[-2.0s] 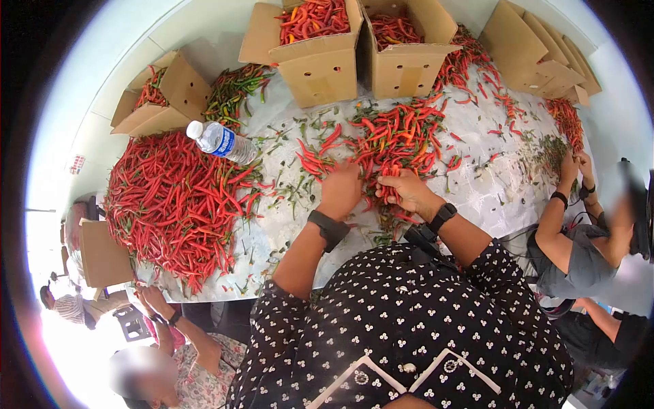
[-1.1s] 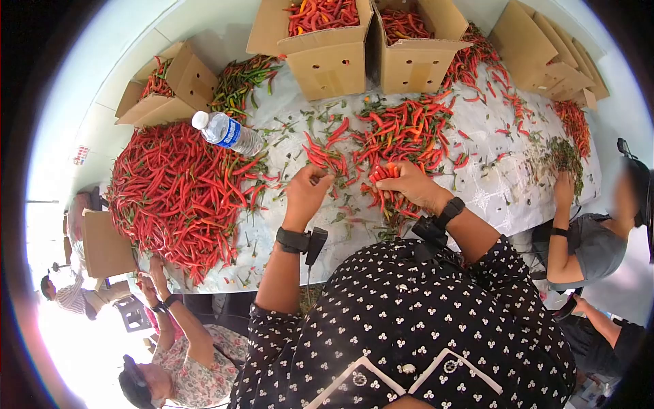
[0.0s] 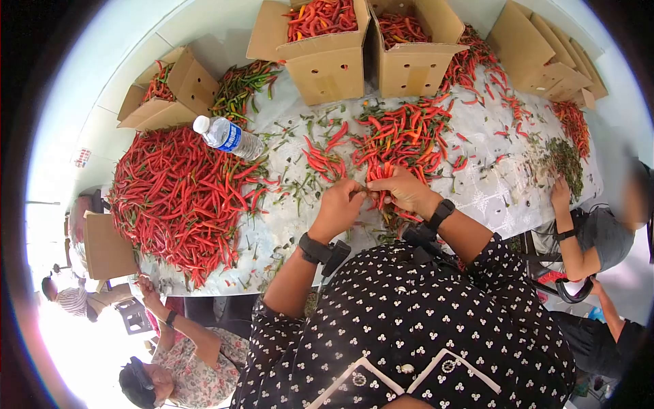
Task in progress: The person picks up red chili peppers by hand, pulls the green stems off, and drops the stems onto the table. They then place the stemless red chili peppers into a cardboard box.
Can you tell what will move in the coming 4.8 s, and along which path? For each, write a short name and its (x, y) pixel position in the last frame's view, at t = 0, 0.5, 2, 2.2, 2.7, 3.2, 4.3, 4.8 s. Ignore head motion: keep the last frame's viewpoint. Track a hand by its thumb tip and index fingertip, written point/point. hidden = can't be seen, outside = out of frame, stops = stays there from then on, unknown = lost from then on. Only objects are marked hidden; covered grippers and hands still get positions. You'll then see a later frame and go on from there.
bunch of red chili peppers: (380, 180) (392, 180) (463, 204) (490, 253) (411, 178) (392, 174) outside hidden
left hand: (361, 194)/(358, 192) (367, 186)/(367, 182) (366, 181)/(366, 173) (382, 183)/(380, 176) (369, 181)/(371, 174) (376, 188)/(373, 178) (313, 182)/(310, 183) (332, 171)/(319, 173)
right hand: (370, 185)/(368, 183) (381, 182)/(379, 181) (453, 215)/(456, 218) (486, 258)/(487, 261) (403, 173)/(403, 172) (383, 186)/(384, 184) outside (355, 134)/(355, 137)

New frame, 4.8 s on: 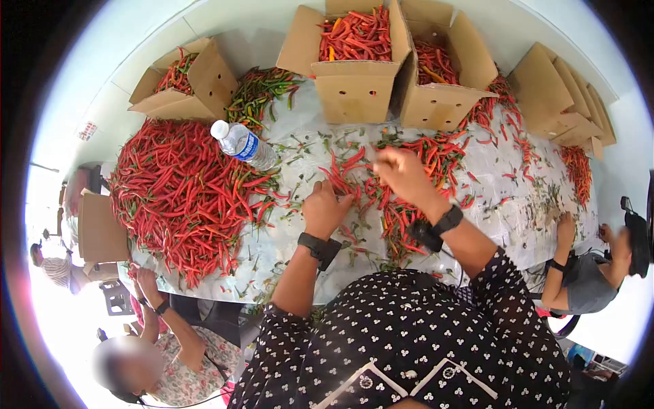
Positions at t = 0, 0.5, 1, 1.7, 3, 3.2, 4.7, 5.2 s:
bunch of red chili peppers: hidden (367, 195) (377, 192) (376, 201) (389, 199) (389, 199) (390, 199) (396, 194)
left hand: (345, 195)/(332, 196) (353, 226)/(353, 225) (328, 214)/(320, 217) (366, 225)/(362, 220) (368, 223)/(364, 225) (368, 237)/(366, 241) (330, 203)/(331, 195) (351, 205)/(347, 201)
right hand: (377, 166)/(375, 168) (362, 203)/(362, 205) (370, 197)/(372, 199) (371, 206)/(371, 208) (374, 205)/(373, 208) (377, 199)/(376, 210) (376, 205)/(373, 205) (382, 192)/(382, 199)

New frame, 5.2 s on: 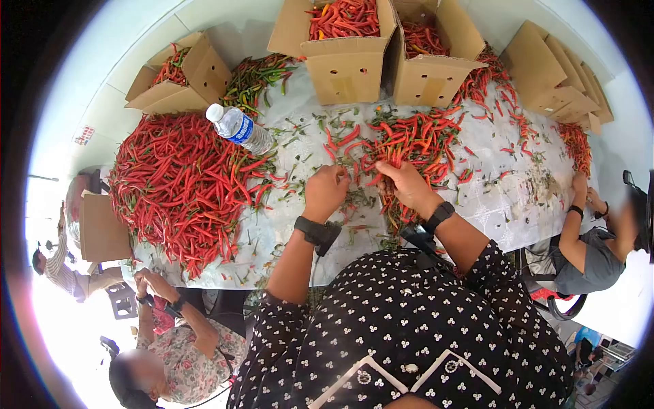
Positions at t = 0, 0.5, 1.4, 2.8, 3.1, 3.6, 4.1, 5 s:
bunch of red chili peppers: (391, 167) (386, 171) (469, 209) (389, 180) (373, 171) (385, 176) (397, 185) (385, 179)
small handful of red chili peppers: hidden hidden (341, 152) (345, 208) (352, 204) (363, 192) hidden hidden
left hand: (348, 181)/(344, 178) (365, 192)/(364, 188) (350, 157)/(348, 158) (349, 179)/(364, 175) (355, 176)/(367, 170) (358, 193)/(365, 192) (332, 179)/(326, 175) (359, 190)/(359, 193)
right hand: (378, 165)/(378, 173) (371, 183)/(372, 182) (455, 212)/(457, 220) (378, 179)/(373, 181) (358, 192)/(357, 187) (371, 177)/(370, 178) (392, 170)/(390, 174) (370, 194)/(371, 192)

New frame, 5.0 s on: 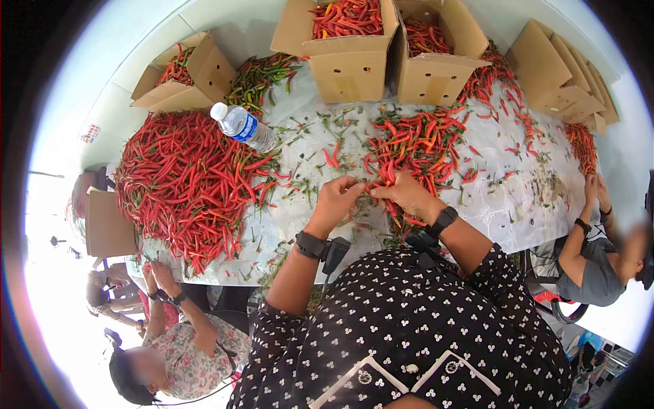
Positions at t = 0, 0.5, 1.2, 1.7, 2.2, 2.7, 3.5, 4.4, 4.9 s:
bunch of red chili peppers: (387, 178) (389, 189) (379, 175) (386, 169) (378, 172) (388, 175) (406, 180) (408, 166) outside
left hand: (362, 188)/(361, 192) (331, 164)/(325, 161) (361, 181)/(364, 182) (363, 188)/(362, 194) (364, 195)/(372, 175) (366, 194)/(363, 161) (367, 163)/(362, 160) (368, 175)/(362, 168) (379, 186)/(380, 174)
right hand: (372, 192)/(374, 191) (380, 189)/(377, 188) (370, 175)/(369, 172) (375, 175)/(380, 174) (366, 186)/(371, 183) (374, 178)/(374, 172) (401, 163)/(398, 166) (400, 148)/(396, 150) outside

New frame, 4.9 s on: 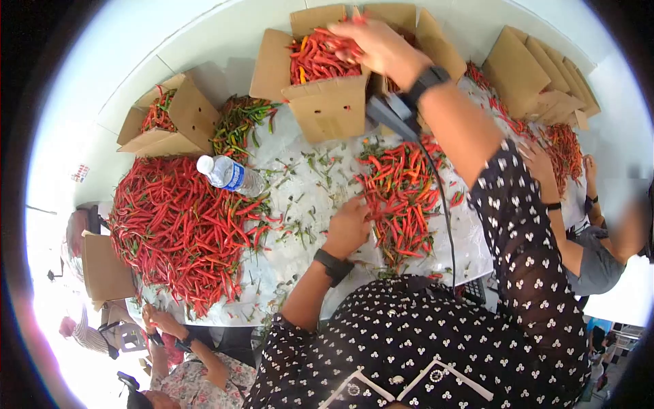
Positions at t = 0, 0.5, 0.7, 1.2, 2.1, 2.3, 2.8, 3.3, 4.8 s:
small handful of red chili peppers: hidden hidden hidden (386, 225) (394, 205) (404, 205) (442, 234) (392, 211) hidden
left hand: (368, 223)/(367, 211) (352, 222)/(347, 218) (362, 229)/(358, 222) (351, 227)/(349, 218) (369, 220)/(370, 211) (378, 217)/(381, 205) (376, 237)/(384, 226) (346, 219)/(344, 217) (376, 235)/(379, 229)
right hand: (328, 26)/(330, 34) (375, 205)/(374, 207) (371, 212)/(369, 212) (371, 211)/(372, 217) (386, 208)/(383, 210) (398, 201)/(394, 204) (438, 220)/(437, 228) (386, 221)/(384, 217) (465, 306)/(469, 301)

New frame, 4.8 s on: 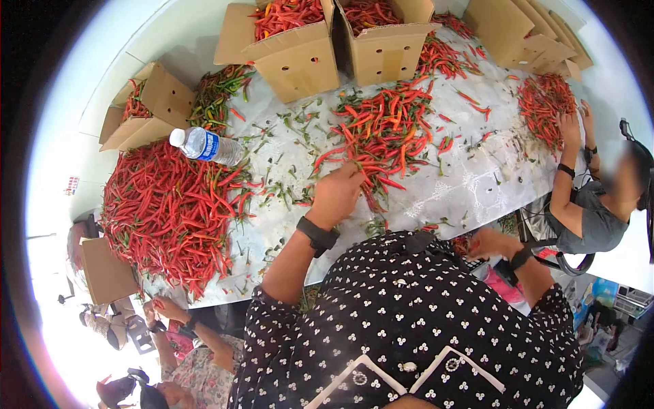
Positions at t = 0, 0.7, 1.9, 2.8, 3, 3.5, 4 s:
red chili pepper: hidden (379, 159) (438, 168) hidden hidden hidden hidden
red chili pepper: hidden hidden (406, 183) (406, 181) (416, 180) (418, 185) (464, 143)
left hand: (360, 185)/(362, 179) (365, 181)/(360, 171) (373, 201)/(367, 190) (384, 174)/(383, 166) (408, 170)/(406, 165) (407, 170)/(401, 173) (395, 225)/(382, 221)
right hand: (467, 260)/(471, 255) (383, 174)/(381, 171) (440, 170)/(431, 173) (483, 225)/(485, 222) (437, 187)/(435, 177) (416, 190)/(418, 196) (456, 145)/(458, 152)

